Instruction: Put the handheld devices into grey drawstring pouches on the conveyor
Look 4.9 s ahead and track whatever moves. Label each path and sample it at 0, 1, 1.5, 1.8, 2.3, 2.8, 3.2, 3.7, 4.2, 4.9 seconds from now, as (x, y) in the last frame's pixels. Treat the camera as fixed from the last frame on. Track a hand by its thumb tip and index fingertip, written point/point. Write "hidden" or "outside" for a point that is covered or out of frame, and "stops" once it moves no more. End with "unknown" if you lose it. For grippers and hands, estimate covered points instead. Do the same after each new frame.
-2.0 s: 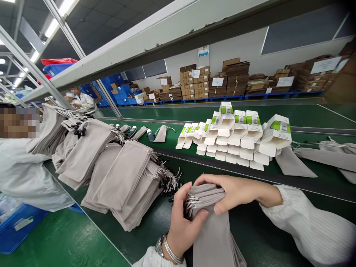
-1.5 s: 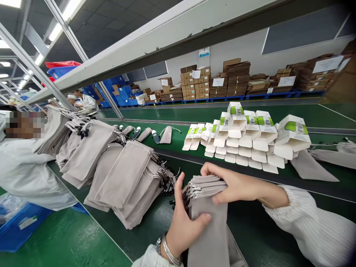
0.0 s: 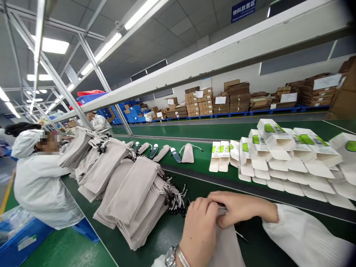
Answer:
stack of grey drawstring pouches: (225, 241) (217, 215) (217, 218) (218, 220) (227, 238) stops
blue and white handheld device: (176, 155) (176, 155) (176, 155) (176, 155) (176, 155) (206, 156) (217, 159) hidden hidden hidden
blue and white handheld device: (154, 151) (154, 151) (154, 151) (154, 151) (154, 151) (154, 151) (154, 151) (154, 151) (154, 151) (207, 151)
grey drawstring pouch: hidden hidden hidden hidden hidden (221, 238) (222, 240) (213, 234) (254, 170) (298, 170)
left hand: (212, 216)/(220, 215) (215, 217)/(217, 207) (210, 214)/(217, 207) (207, 212)/(217, 205) (206, 210)/(215, 202) (203, 206)/(207, 213) (207, 212)/(207, 220) (197, 191)/(191, 195) (204, 206)/(209, 203) (206, 210)/(203, 215)
right hand: (221, 223)/(213, 212) (214, 188)/(212, 190) (212, 185)/(211, 189) (213, 185)/(211, 188) (213, 186)/(211, 187) (209, 161)/(209, 156) (217, 156)/(219, 146) (215, 190)/(209, 186) (235, 134)/(236, 128) (204, 152)/(204, 151)

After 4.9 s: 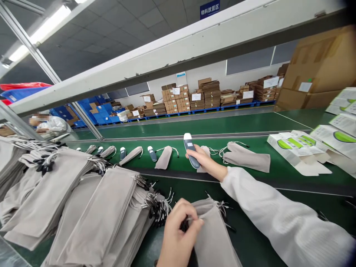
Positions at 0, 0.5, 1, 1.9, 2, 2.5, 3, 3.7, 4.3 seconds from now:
blue and white handheld device: (152, 154) (152, 154) (152, 154) (181, 141) (190, 144) (205, 184) hidden hidden hidden
grey drawstring pouch: (212, 234) (203, 243) (224, 171) (219, 155) stops
grey drawstring pouch: hidden hidden hidden (220, 250) (220, 250) outside (232, 224) (257, 157) (257, 157)
left hand: (198, 218)/(196, 227) (194, 208)/(188, 216) (194, 214)/(197, 208) (194, 214)/(199, 215) (195, 214)/(200, 215) (204, 217)/(202, 226) (170, 204)/(162, 197) (200, 216)/(201, 213) (202, 217)/(207, 217)
right hand: (188, 151)/(188, 150) (203, 195)/(198, 196) (213, 123)/(214, 120) (181, 145)/(180, 140) (188, 152)/(189, 138) (206, 188)/(198, 163) (245, 155)/(246, 154) (208, 163)/(202, 164) (205, 179)/(200, 181)

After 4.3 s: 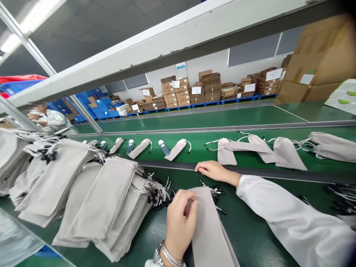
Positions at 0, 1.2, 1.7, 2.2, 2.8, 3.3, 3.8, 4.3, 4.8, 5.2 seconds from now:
blue and white handheld device: (164, 148) (164, 148) (164, 148) (184, 149) (215, 189) hidden hidden hidden hidden hidden
blue and white handheld device: (130, 147) (130, 147) (130, 147) (130, 147) (130, 147) (130, 147) (130, 147) (169, 145) (199, 179) hidden
grey drawstring pouch: hidden hidden (211, 237) (211, 237) (216, 246) (213, 209) (224, 152) stops
grey drawstring pouch: hidden hidden hidden hidden hidden hidden hidden (207, 225) (213, 248) (212, 205)
left hand: (193, 201)/(198, 201) (189, 197)/(194, 199) (188, 198)/(193, 204) (190, 198)/(192, 200) (196, 196)/(197, 202) (158, 186)/(158, 187) (191, 200)/(195, 199) (191, 199)/(194, 206) (198, 200)/(192, 207) (158, 186)/(154, 186)
right hand: (200, 169)/(195, 171) (201, 169)/(196, 171) (193, 154)/(189, 153) (186, 145)/(188, 144) (196, 177)/(192, 167) (220, 150)/(221, 150) (176, 142)/(175, 133) (172, 149)/(174, 145) (196, 170)/(191, 155) (224, 148)/(223, 148)

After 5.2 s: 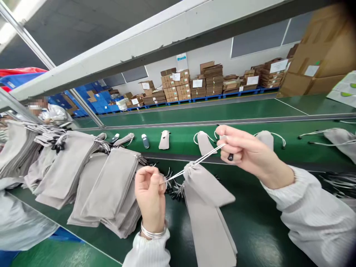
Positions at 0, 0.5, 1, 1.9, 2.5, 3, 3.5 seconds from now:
blue and white handheld device: (145, 141) (145, 141) (152, 142) (194, 152) (196, 166) (193, 169) hidden
grey drawstring pouch: (209, 185) (231, 163) (255, 138) stops
grey drawstring pouch: hidden hidden (201, 199) (208, 227) (205, 238) (204, 238) (209, 179)
left hand: (160, 173)/(156, 174) (187, 184)/(193, 180) (188, 189)/(191, 188) (196, 186)/(192, 190) (191, 209)/(188, 197) (189, 198)/(188, 202) (159, 168)/(162, 170)
right hand: (221, 138)/(220, 139) (205, 119)/(207, 107) (156, 149)/(155, 145) (192, 160)/(192, 147) (193, 160)/(193, 152) (192, 166)/(190, 148) (226, 136)/(223, 138)

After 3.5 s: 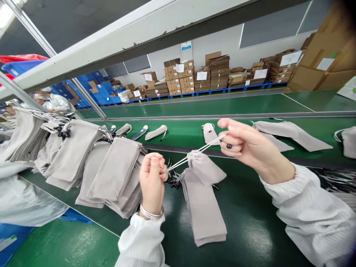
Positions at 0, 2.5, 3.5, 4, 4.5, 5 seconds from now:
blue and white handheld device: (140, 133) (140, 133) (140, 133) (140, 133) (177, 136) (195, 141)
grey drawstring pouch: (206, 168) (288, 130) hidden hidden hidden hidden
left hand: (159, 156)/(161, 158) (204, 194)/(208, 198) unknown
right hand: (224, 127)/(222, 129) (194, 159)/(190, 160) (195, 163)/(194, 166) (191, 147)/(190, 147) (185, 136)/(187, 133) (193, 140)/(197, 127)

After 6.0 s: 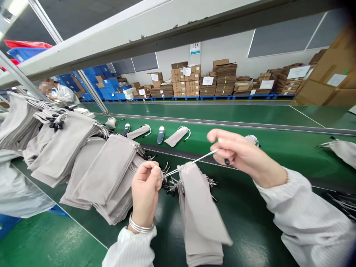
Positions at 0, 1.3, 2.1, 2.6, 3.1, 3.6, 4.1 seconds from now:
blue and white handheld device: (161, 135) (188, 149) hidden hidden hidden hidden hidden
grey drawstring pouch: (203, 204) (267, 138) stops
grey drawstring pouch: hidden (174, 202) hidden (216, 151) (245, 134) stops
left hand: (165, 167)/(162, 169) (188, 178)/(184, 180) (161, 174)/(159, 177) (179, 182)/(176, 171) (200, 198)/(198, 180) (184, 188)/(190, 181) (183, 186)/(187, 191)
right hand: (211, 145)/(209, 147) (182, 146)/(184, 145) (182, 192)/(174, 179) unknown

